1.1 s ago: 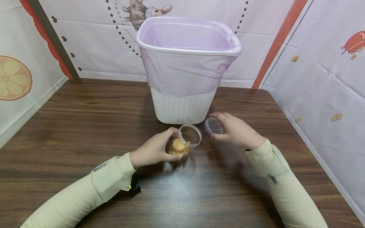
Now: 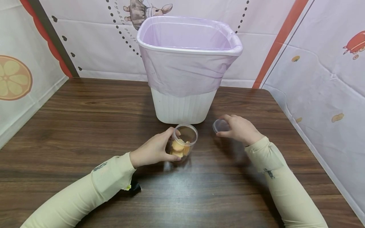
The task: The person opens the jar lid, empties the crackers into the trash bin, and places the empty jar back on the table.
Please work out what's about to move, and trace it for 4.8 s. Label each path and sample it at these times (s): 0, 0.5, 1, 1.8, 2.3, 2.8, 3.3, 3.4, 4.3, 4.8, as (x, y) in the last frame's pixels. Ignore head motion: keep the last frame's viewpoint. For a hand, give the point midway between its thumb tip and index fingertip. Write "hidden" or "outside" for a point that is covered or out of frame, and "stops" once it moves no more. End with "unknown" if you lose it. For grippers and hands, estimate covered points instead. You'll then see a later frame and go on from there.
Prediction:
round clear plastic lid: (222, 128) (224, 128) (226, 128) (229, 128) stops
right hand: (217, 126) (219, 127) (222, 128) (225, 128) (225, 128) (223, 126) (223, 123) (224, 123) (225, 117) (225, 108)

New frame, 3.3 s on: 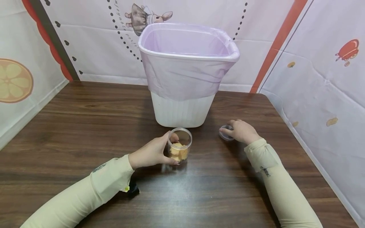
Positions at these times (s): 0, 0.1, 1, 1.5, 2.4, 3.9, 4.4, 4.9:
right hand: (222, 126) (222, 126) (223, 120) (223, 112) (223, 100) (229, 83) (227, 77) (232, 65)

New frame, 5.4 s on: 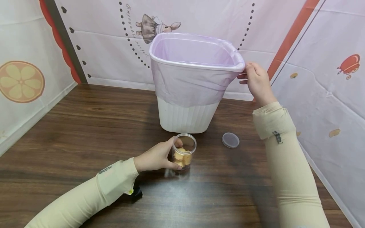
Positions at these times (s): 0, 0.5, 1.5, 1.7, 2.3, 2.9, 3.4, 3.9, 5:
clear plastic jar with crackers: (184, 152) (183, 152) (183, 153) (183, 152) (183, 153) (184, 152) (184, 152) (185, 151) (180, 141)
left hand: (180, 158) (180, 158) (180, 158) (179, 158) (180, 159) (181, 158) (181, 158) (182, 156) (175, 147)
right hand: (241, 64) (240, 53) (234, 50) stops

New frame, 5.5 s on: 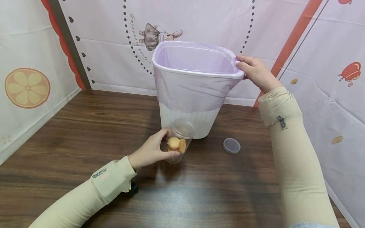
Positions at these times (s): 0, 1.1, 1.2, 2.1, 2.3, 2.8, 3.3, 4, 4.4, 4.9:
clear plastic jar with crackers: (179, 141) (173, 133) (173, 132) (166, 125) (165, 124) (161, 120) (157, 117) (151, 112) (150, 111) (146, 110)
left hand: (174, 147) (167, 141) (167, 140) (160, 131) (160, 130) (156, 126) (155, 121) (149, 114) (148, 113) (145, 112)

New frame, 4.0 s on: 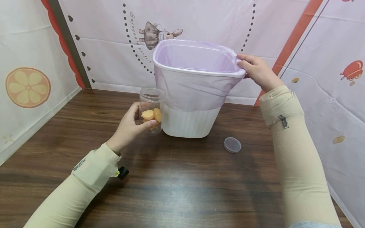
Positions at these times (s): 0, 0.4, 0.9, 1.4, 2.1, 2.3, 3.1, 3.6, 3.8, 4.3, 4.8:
clear plastic jar with crackers: (152, 111) (150, 110) (147, 109) (145, 107) (141, 104) (140, 102) (140, 97) (137, 93) (135, 89) (134, 83) (134, 77)
left hand: (150, 113) (149, 112) (146, 111) (144, 109) (140, 105) (139, 103) (137, 97) (134, 92) (132, 88) (131, 82) (131, 74)

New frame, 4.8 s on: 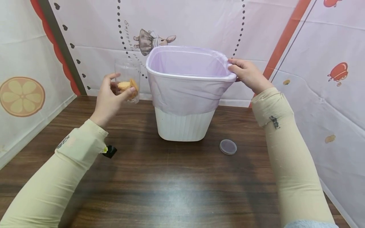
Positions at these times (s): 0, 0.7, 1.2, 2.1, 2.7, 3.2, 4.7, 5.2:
clear plastic jar with crackers: (127, 82) (128, 76) (128, 73) (129, 62) (136, 58) (137, 53) (140, 49) (140, 48)
left hand: (124, 80) (123, 75) (123, 72) (126, 64) (132, 58) (132, 53) (133, 49) (133, 48)

